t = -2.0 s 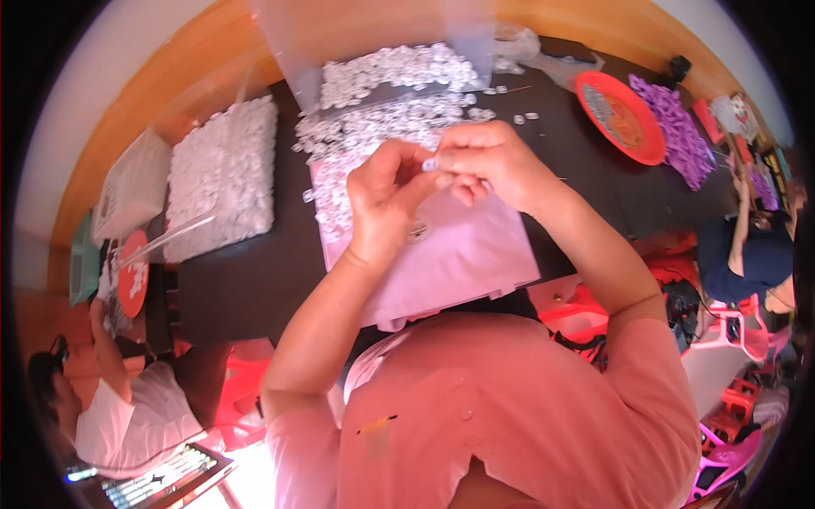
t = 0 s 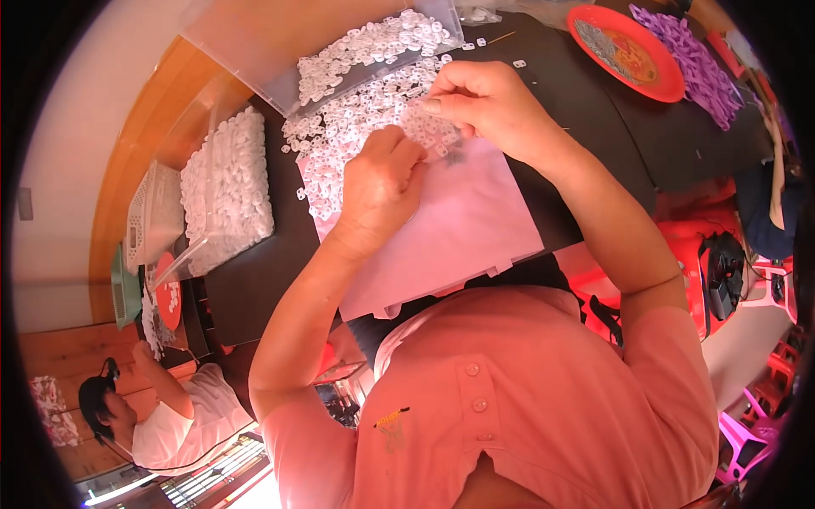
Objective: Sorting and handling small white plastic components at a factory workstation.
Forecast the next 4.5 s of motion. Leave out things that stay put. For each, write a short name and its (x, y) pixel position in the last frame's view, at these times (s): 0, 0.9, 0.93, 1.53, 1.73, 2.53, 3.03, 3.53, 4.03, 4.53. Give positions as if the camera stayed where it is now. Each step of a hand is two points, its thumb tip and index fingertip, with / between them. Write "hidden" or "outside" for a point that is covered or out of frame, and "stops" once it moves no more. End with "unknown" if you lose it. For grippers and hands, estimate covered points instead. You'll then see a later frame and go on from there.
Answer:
left hand: (418, 169)/(417, 161) (396, 149)/(409, 154) (396, 150)/(410, 153) (394, 142)/(411, 146) (392, 139)/(407, 145) (396, 183)/(395, 176) (344, 131)/(353, 127) (347, 140)/(355, 141) (354, 146)/(360, 148) (350, 142)/(362, 139)
right hand: (429, 105)/(440, 110) (413, 153)/(411, 145) (414, 152)/(413, 146) (414, 134)/(411, 134) (414, 133)/(411, 131) (412, 143)/(410, 138) (364, 128)/(365, 130) (374, 130)/(372, 128) (379, 135)/(373, 133) (386, 128)/(373, 128)

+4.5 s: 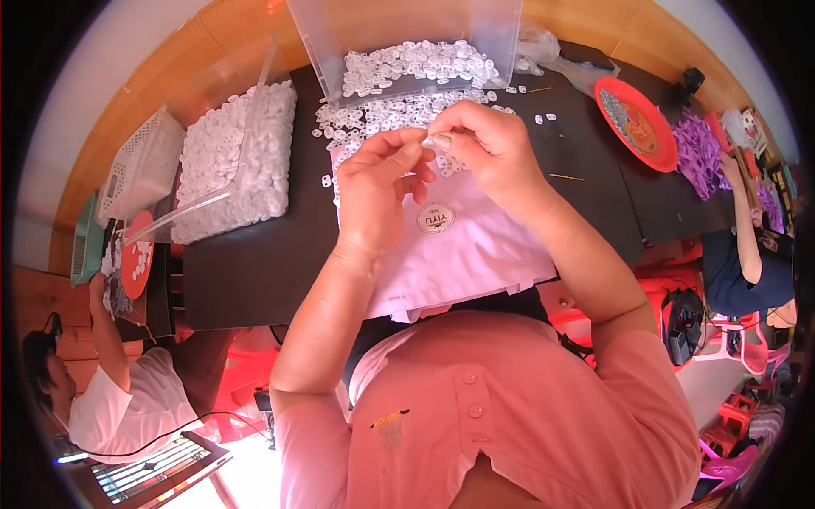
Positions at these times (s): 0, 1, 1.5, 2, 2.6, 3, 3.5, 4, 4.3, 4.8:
small white plastic insert: (427, 143) (419, 147) (419, 147) (419, 148) hidden hidden hidden hidden hidden (407, 142)
white plastic cord-lock shell: hidden hidden hidden hidden hidden hidden hidden hidden (438, 117) (427, 134)
left hand: (411, 141)/(420, 142) (417, 152)/(419, 151) (407, 136)/(425, 152) (415, 147)/(420, 148) (374, 136)/(380, 136) (349, 133)/(357, 133) (360, 136)/(367, 136) (387, 137)/(388, 140) (392, 141)/(391, 143) (406, 147)/(402, 146)
right hand: (450, 139)/(440, 136) (438, 147)/(434, 145) (452, 136)/(444, 133) (440, 143)/(440, 141) (467, 97)/(464, 96) (481, 96)/(475, 98) (468, 116)/(460, 111) (463, 116)/(462, 110) (445, 119)/(441, 110) (436, 132)/(429, 126)

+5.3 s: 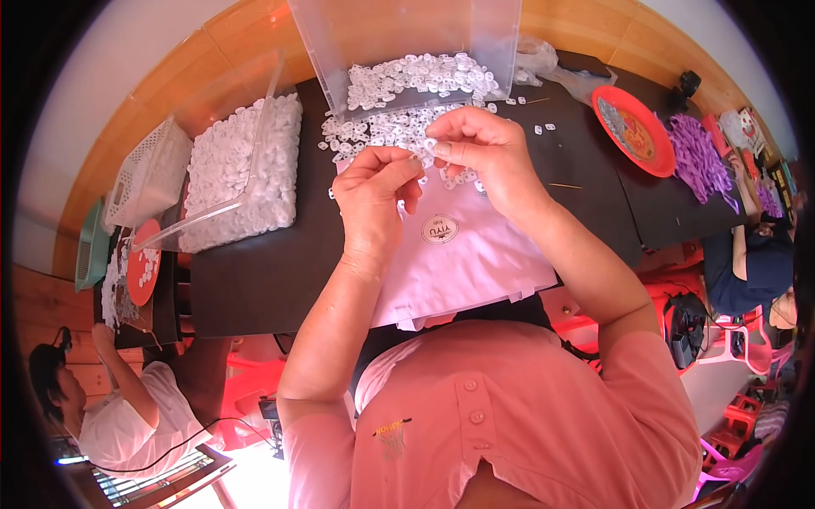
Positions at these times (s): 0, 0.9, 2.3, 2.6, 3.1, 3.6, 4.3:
small white plastic insert: (414, 157) (427, 158) (417, 152) (415, 151) (425, 153) (427, 166) (432, 175)
white plastic cord-lock shell: (430, 146) (433, 159) (439, 143) (435, 143) (434, 147) (432, 159) (436, 167)
left hand: (413, 161)/(409, 161) (423, 159)/(424, 165) (418, 157)/(420, 161) (416, 157)/(418, 161) (424, 161)/(424, 157) (435, 172)/(422, 149) (445, 184)/(435, 155)
right hand: (440, 147)/(434, 137) (448, 155)/(442, 153) (449, 143)/(444, 135) (446, 145)/(440, 136) (444, 150)/(438, 139) (447, 153)/(439, 150) (449, 161)/(446, 172)

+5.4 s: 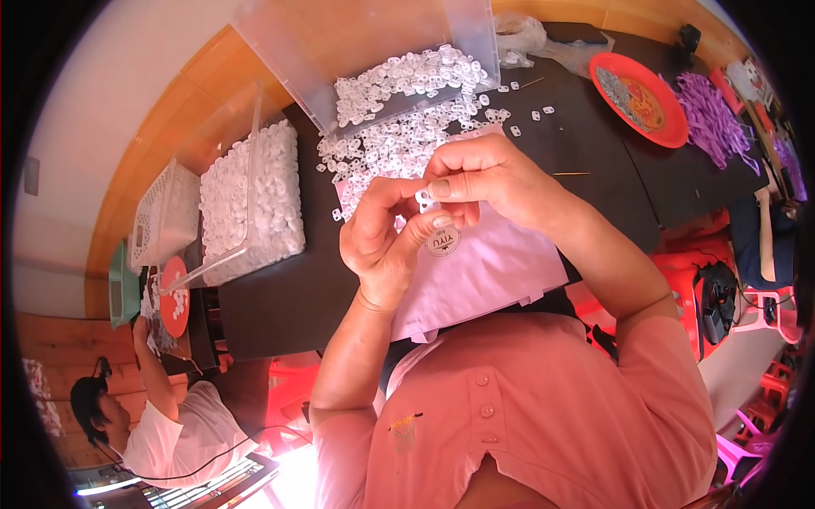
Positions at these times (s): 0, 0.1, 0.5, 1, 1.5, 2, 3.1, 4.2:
white plastic cord-lock shell: (424, 197) (422, 205) (416, 211) (405, 190) hidden hidden hidden hidden
left hand: (447, 216)/(421, 188) (447, 222)/(422, 195) (448, 227)/(423, 202) (419, 201)/(390, 184) (194, 211)/(177, 201) (142, 462)/(126, 446) (430, 101)/(437, 94) (474, 109)/(478, 103)
right hand: (431, 187)/(438, 201) (431, 193)/(436, 207) (429, 202)/(434, 217) (436, 166)/(432, 178) (441, 148)/(436, 158) (494, 85)/(488, 88) (504, 65)/(501, 74) (526, 125)/(521, 122)

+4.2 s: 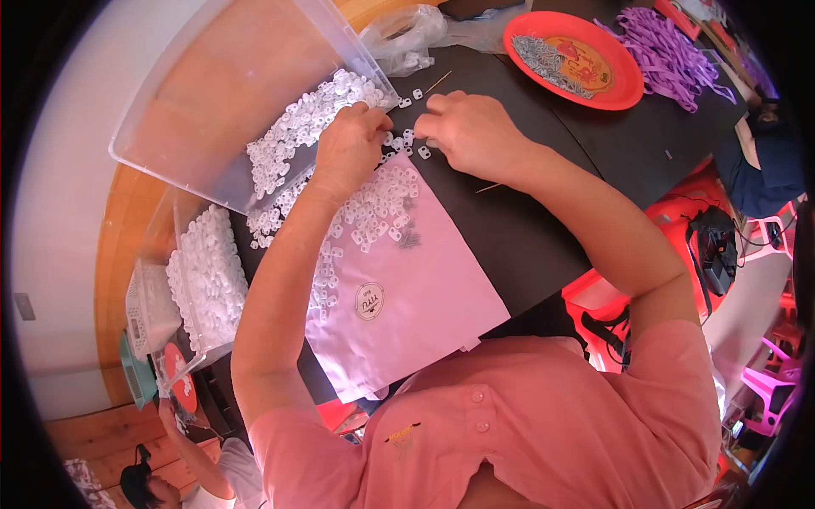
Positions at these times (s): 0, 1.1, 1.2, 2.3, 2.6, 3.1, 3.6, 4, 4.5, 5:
left hand: (381, 136)/(385, 127) (416, 235)/(412, 227) (417, 245)/(413, 237) (404, 311)/(402, 310) (367, 302)/(364, 293) (330, 307)/(338, 304) (326, 306)/(335, 300) (338, 309)/(349, 306) (337, 300)/(341, 296) (336, 299)/(344, 297)
right hand: (438, 138)/(432, 136) (448, 148)/(434, 145) (447, 147)/(434, 143) (442, 127)/(444, 122) (376, 207)/(369, 202) (338, 304)/(333, 297) (345, 303)/(354, 300) (342, 298)/(353, 300) (389, 204)/(386, 199) (387, 236)/(379, 232)

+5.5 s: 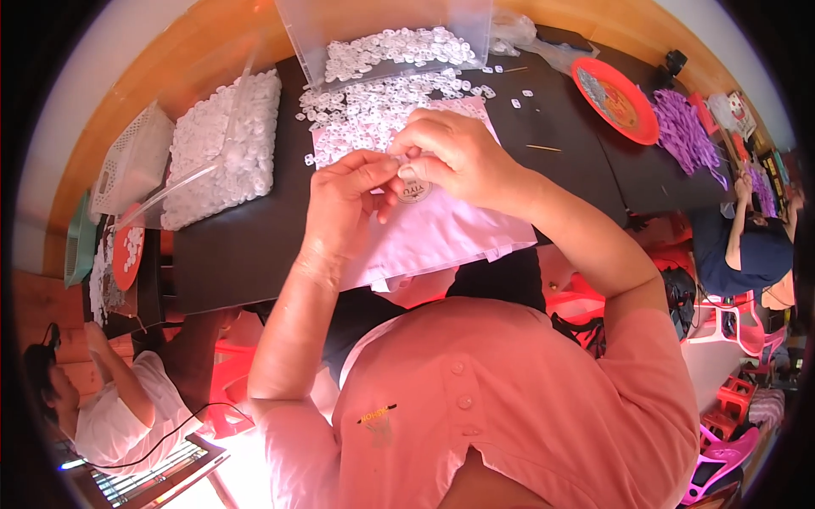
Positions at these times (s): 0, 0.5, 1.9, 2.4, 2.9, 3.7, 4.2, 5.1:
small white plastic insert: (400, 160) (412, 146) (413, 159) (376, 129) (345, 121) (378, 128) (389, 131) (392, 139)
left hand: (389, 160)/(397, 164) (406, 142)/(408, 145) (405, 150)/(407, 153) (369, 128)/(376, 130) (335, 123)/(358, 125) (366, 129)/(374, 131) (380, 133)/(384, 135) (391, 144)/(392, 147)
right hand: (409, 165)/(408, 153) (466, 145)/(458, 144) (446, 145)/(442, 140) (411, 162)/(408, 151) (365, 183)/(367, 179) (394, 137)/(389, 134) (405, 127)/(396, 123) (410, 133)/(404, 131)

